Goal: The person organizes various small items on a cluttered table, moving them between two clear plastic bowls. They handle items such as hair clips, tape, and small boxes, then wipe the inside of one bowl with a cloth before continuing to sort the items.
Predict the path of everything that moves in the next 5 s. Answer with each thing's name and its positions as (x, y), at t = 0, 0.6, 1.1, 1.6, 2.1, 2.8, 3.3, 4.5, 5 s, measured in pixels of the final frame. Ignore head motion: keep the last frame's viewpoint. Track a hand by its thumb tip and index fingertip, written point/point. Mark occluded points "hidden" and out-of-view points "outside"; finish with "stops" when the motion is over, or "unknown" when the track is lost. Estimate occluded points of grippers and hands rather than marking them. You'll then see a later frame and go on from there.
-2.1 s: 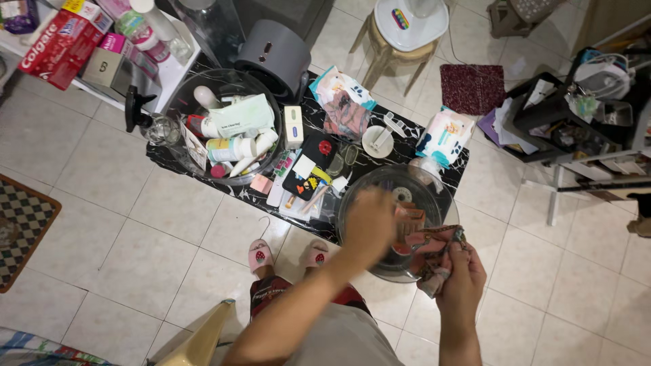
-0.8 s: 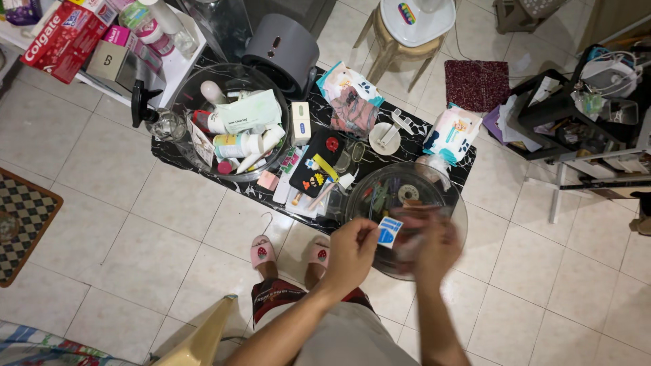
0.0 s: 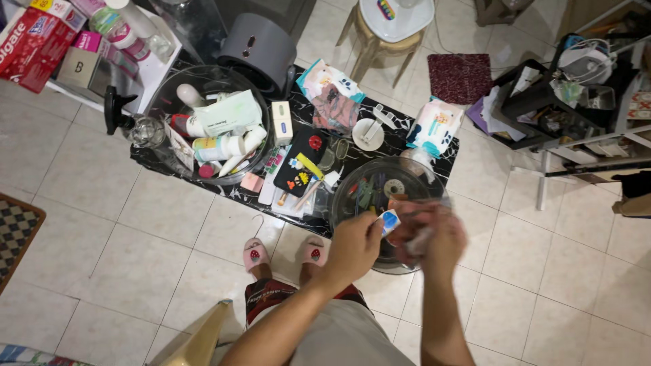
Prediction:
pink chain-patterned cloth: (413, 230) (415, 250) (400, 242) (355, 227) (333, 185) (307, 205) (333, 211) (272, 248) (296, 226)
small blue and white packet: (389, 222) (350, 204) stops
figure keychain with yellow strap: (304, 174) (303, 172) (305, 169) (306, 165) (320, 179) (294, 174) (253, 189) (204, 228) (217, 229)
left hand: (382, 223)/(378, 226) (302, 192)/(294, 177) (298, 175)/(304, 179) (296, 172)/(306, 171) (311, 186)/(321, 176) (298, 180)/(310, 175) (249, 190)/(264, 192) (215, 207)/(221, 217) (238, 228)/(240, 219)
right hand: (437, 211)/(431, 210) (436, 230)/(426, 230) (420, 225)/(413, 221) (378, 207)/(366, 205) (360, 164)/(347, 164) (315, 212)/(318, 187) (352, 205)/(339, 191) (246, 244)/(253, 236) (280, 210)/(276, 204)

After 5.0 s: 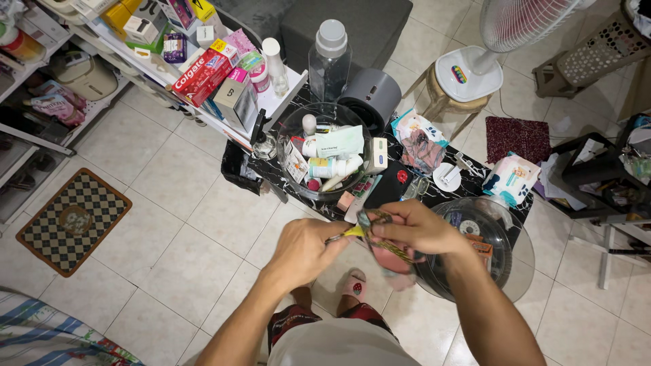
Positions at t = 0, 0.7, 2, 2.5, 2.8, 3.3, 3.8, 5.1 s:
pink chain-patterned cloth: (389, 248) (320, 236) (293, 189) (330, 212) (392, 240) (458, 258) (462, 276) (490, 284)
figure keychain with yellow strap: (349, 234) (276, 167) (233, 192) (283, 193) (383, 203) (421, 227) (421, 256) (458, 250)
left hand: (349, 238)/(347, 231) (283, 183)/(304, 190) (258, 206)/(259, 206) (296, 211)/(300, 217) (386, 203)/(391, 229) (439, 255)/(444, 237) (433, 276)/(428, 274) (424, 244)/(425, 236)
right hand: (379, 230)/(370, 225) (317, 239)/(313, 223) (286, 199)/(284, 171) (346, 207)/(346, 192) (415, 220)/(399, 214) (467, 259)/(444, 233) (474, 260)/(458, 256) (509, 273)/(493, 265)

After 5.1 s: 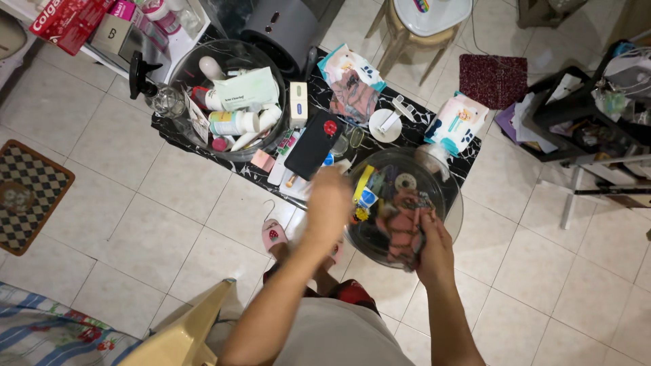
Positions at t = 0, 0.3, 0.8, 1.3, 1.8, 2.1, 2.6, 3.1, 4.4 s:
pink chain-patterned cloth: (404, 228) (417, 237) (413, 233) (409, 229) (410, 233) (398, 204) (393, 235) hidden hidden
black smartphone: (313, 144) (309, 145) (327, 145) (321, 136) (311, 136) (309, 128) (273, 161) (165, 184) (46, 207)
pink and grey cloth: (352, 97) (352, 97) (352, 97) (352, 97) (352, 97) (352, 97) (365, 108) (283, 126) (145, 245)
left hand: (346, 191)/(345, 183) (292, 167)/(274, 162) (317, 167)/(295, 158) (309, 162)/(305, 148) (291, 150)/(288, 146) (282, 146)/(280, 136) (278, 199)/(270, 172) (196, 239)/(174, 182) (41, 236)/(80, 190)
right hand: (430, 215)/(417, 208) (448, 227)/(423, 231) (443, 223)/(421, 217) (439, 220)/(416, 210) (437, 221)/(421, 211) (385, 213)/(396, 193) (370, 116)/(380, 98) (296, 153)/(301, 134) (149, 238)/(135, 232)

